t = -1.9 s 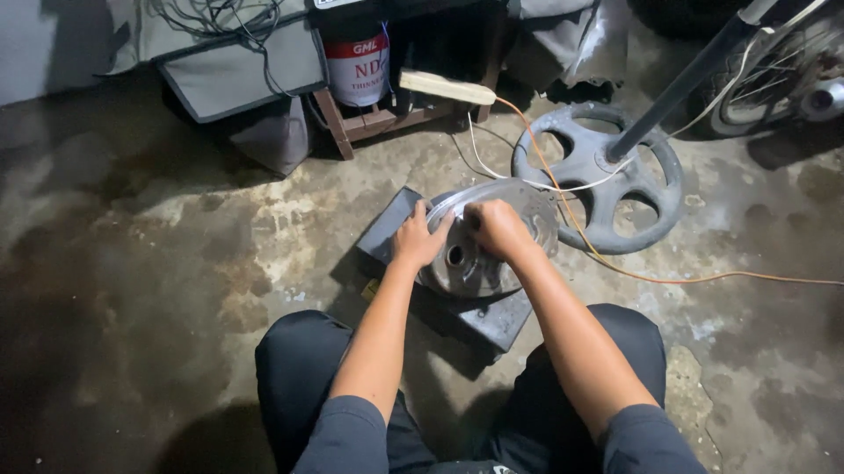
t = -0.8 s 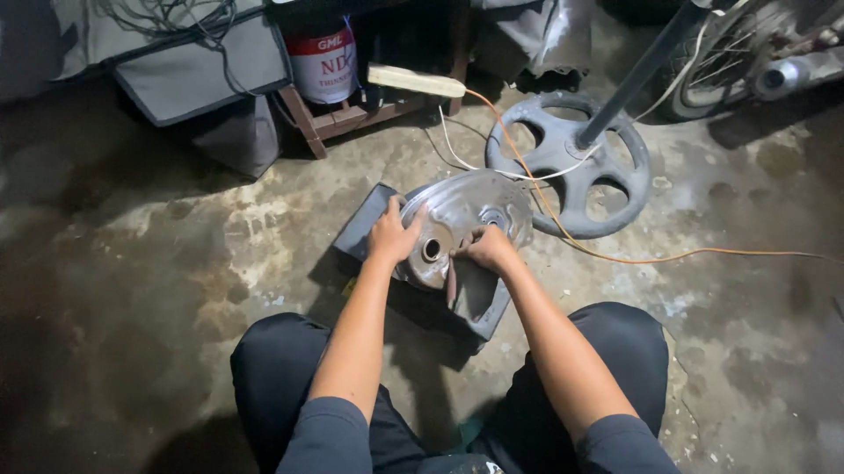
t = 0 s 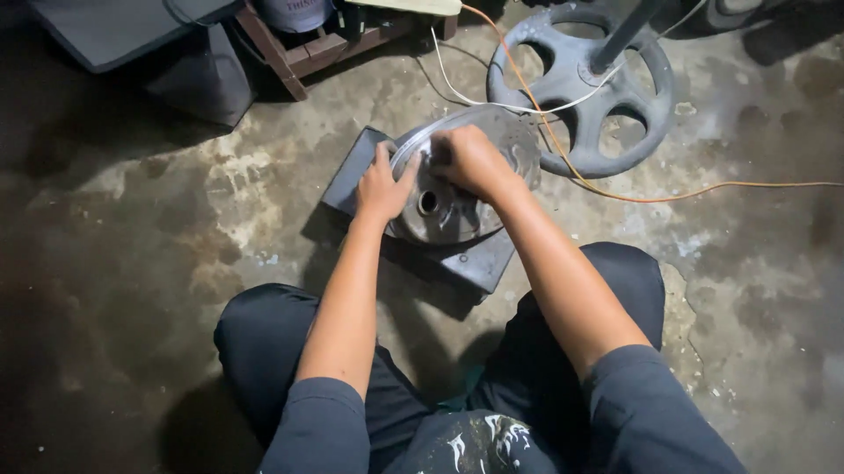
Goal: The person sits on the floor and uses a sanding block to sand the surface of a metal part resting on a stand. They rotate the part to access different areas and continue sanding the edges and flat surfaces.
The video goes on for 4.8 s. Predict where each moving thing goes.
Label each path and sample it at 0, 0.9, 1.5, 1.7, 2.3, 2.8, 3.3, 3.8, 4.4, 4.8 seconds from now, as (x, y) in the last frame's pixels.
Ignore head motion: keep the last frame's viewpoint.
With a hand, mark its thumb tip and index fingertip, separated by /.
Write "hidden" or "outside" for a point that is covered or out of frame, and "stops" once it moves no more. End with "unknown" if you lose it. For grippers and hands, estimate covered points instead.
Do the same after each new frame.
reddish-brown sandpaper: (442, 157) (450, 165) (448, 170) (440, 165) (446, 171) (436, 168) (410, 159) (452, 179) (468, 181) (451, 195)
left hand: (419, 156)/(396, 154) (412, 156)/(392, 154) (414, 155)/(393, 154) (414, 155)/(391, 155) (412, 154)/(391, 155) (416, 156)/(391, 158) (400, 156)/(392, 160) (399, 147)/(394, 157) (401, 142)/(375, 132) (440, 163)/(435, 144)
right hand: (436, 173)/(441, 158) (445, 173)/(451, 167) (449, 175)/(450, 174) (442, 170)/(440, 169) (447, 180)/(448, 179) (444, 170)/(440, 170) (408, 157)/(410, 154) (448, 173)/(449, 164) (463, 184)/(465, 172) (457, 179)/(449, 162)

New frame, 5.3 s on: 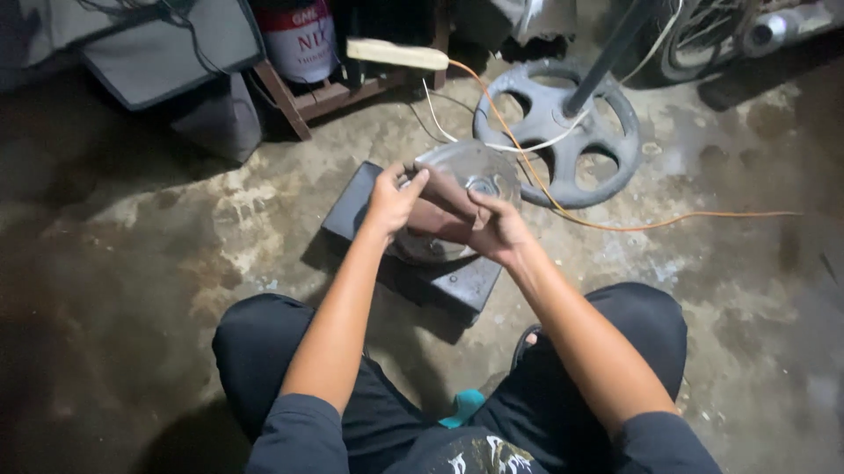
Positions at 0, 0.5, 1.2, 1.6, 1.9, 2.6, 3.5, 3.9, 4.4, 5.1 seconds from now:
silver metal engine cover: (455, 200) (455, 200) (446, 206) (442, 195) (443, 195) (440, 200) (443, 207) stops
reddish-brown sandpaper: (443, 208) (447, 216) (475, 202) (434, 209) (426, 204) (431, 209) (431, 215) (428, 219) (421, 212) (421, 213)
left hand: (428, 173)/(426, 172) (431, 188)/(430, 183) (399, 178)/(388, 171) (397, 189)/(374, 179) (398, 191)/(387, 182) (397, 195)/(387, 186) stops
right hand: (468, 186)/(447, 189) (472, 182)/(466, 187) (471, 201)/(471, 191) (429, 220)/(423, 207) (429, 215)/(420, 200) (433, 223)/(428, 208) (441, 225)/(437, 216) (440, 226)/(437, 218) (432, 221)/(428, 213) (432, 222)/(431, 215)

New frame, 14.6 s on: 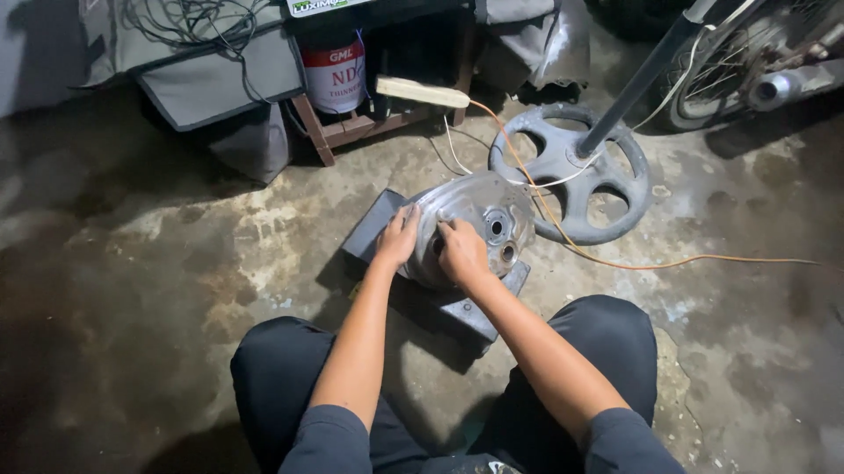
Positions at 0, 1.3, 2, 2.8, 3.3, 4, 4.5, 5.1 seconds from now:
right hand: (448, 243)/(439, 228) (456, 247)/(452, 236) (447, 239)/(442, 231) (449, 238)/(445, 230) (456, 246)/(457, 237) (449, 239)/(448, 231) (456, 243)/(454, 238) (454, 244)/(456, 239)

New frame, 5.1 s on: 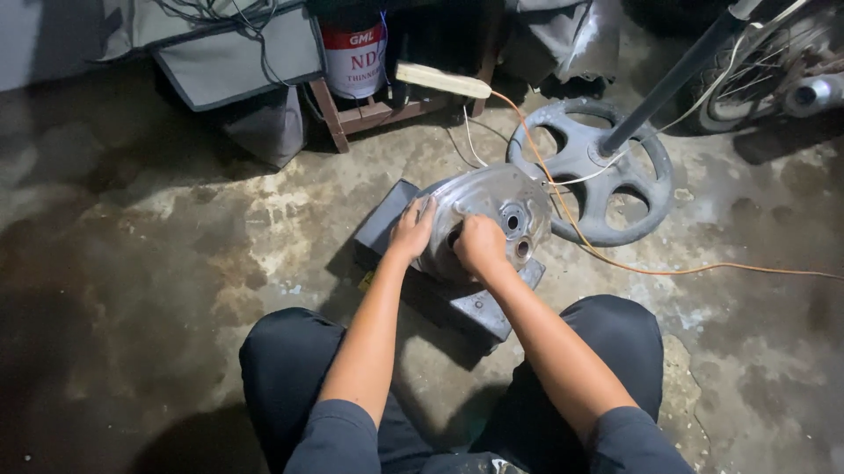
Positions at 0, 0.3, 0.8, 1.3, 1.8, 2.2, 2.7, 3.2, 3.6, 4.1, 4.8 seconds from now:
right hand: (469, 240)/(471, 234) (469, 243)/(473, 237) (473, 239)/(471, 234) (458, 237)/(452, 219) (467, 234)/(466, 227) (471, 242)/(473, 237) (457, 229)/(458, 220) (461, 227)/(461, 229) (454, 227)/(456, 228) (458, 229)/(461, 231) (456, 235)/(458, 227)

